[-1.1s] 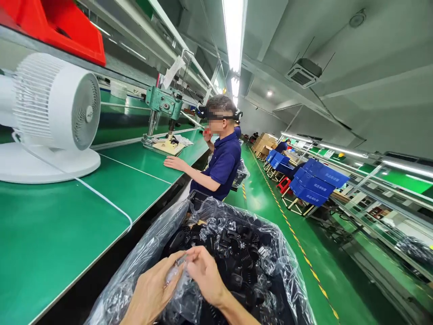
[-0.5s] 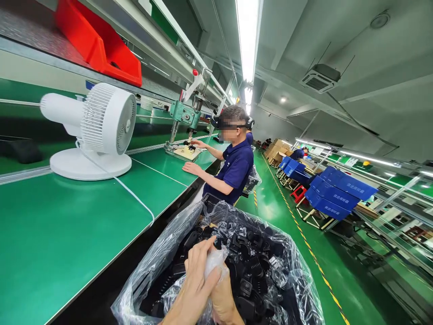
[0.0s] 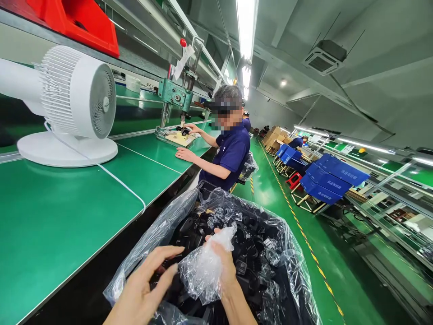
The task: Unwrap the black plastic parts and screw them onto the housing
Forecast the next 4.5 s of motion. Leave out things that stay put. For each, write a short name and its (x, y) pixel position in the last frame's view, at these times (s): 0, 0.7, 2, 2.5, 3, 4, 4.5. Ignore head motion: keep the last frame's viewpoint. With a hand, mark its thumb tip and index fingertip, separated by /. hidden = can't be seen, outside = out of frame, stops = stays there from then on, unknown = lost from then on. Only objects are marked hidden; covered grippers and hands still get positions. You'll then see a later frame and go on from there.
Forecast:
crumpled wad of clear plastic wrap: (206, 266) (192, 282) outside (138, 318) (184, 268) (170, 265) (172, 267)
left hand: (176, 263)/(181, 247) (146, 268)/(146, 261) outside outside (172, 293)/(174, 280) (160, 289)/(165, 290) (162, 285)/(160, 297)
right hand: (214, 243)/(217, 232) (182, 287)/(177, 266) outside unknown

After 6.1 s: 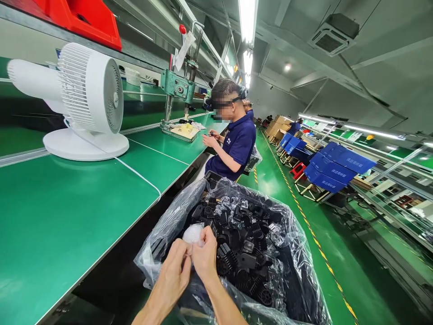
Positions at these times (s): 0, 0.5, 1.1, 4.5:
left hand: (188, 254)/(190, 258) (188, 254)/(196, 248) (189, 250)/(184, 256) unknown
right hand: (194, 236)/(202, 241) (200, 230)/(200, 234) (194, 243)/(200, 235) (272, 264)/(275, 266)

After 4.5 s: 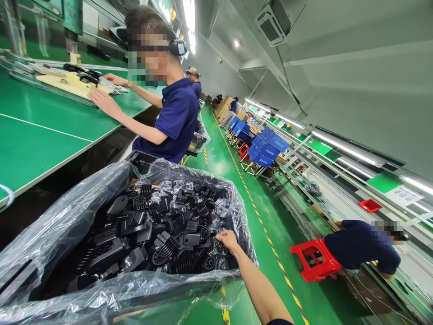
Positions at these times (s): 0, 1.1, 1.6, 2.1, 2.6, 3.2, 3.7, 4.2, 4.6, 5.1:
bunch of clear plastic wrappers: hidden hidden (161, 252) (146, 238) (143, 230) (141, 260) (144, 252) (146, 245) (148, 239) (133, 233)
right hand: (218, 233)/(220, 234) (236, 211)/(235, 212) (187, 227)/(190, 224) (226, 204)/(227, 205) (193, 208)/(191, 211) (190, 211)/(190, 212) (222, 215)/(224, 216) (224, 207)/(225, 205) (181, 217)/(182, 215) (181, 214)/(180, 216)

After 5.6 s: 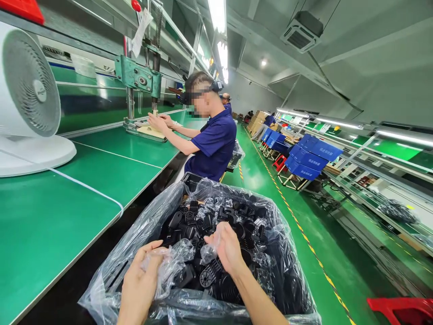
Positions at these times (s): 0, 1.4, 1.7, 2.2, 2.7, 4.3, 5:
bunch of clear plastic wrappers: (170, 265) (213, 265) (198, 261) (189, 260) (182, 262) (172, 273) (153, 272)
left hand: (166, 250)/(162, 244) (161, 255)/(161, 252) (164, 258)/(166, 254) (160, 257)/(165, 256) (143, 265)/(145, 249) (168, 282)/(169, 282) (160, 280)/(151, 290)
right hand: (221, 226)/(219, 229) (211, 248)/(210, 242) (195, 252)/(193, 255) (188, 265)/(191, 255) (194, 254)/(194, 256) unknown

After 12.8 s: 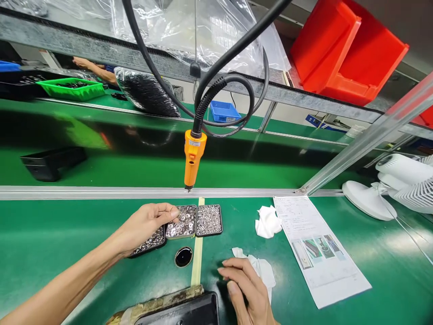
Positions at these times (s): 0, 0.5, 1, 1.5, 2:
black plastic housing: (179, 315) (179, 315) outside outside outside
tape-wrapped holding fixture: (156, 304) (156, 304) (172, 301) (168, 302) (168, 301)
small metal washer: hidden (176, 222) (172, 260) outside (178, 324)
left hand: (181, 210)/(177, 221) (182, 215)/(177, 222) (157, 315)/outside outside outside

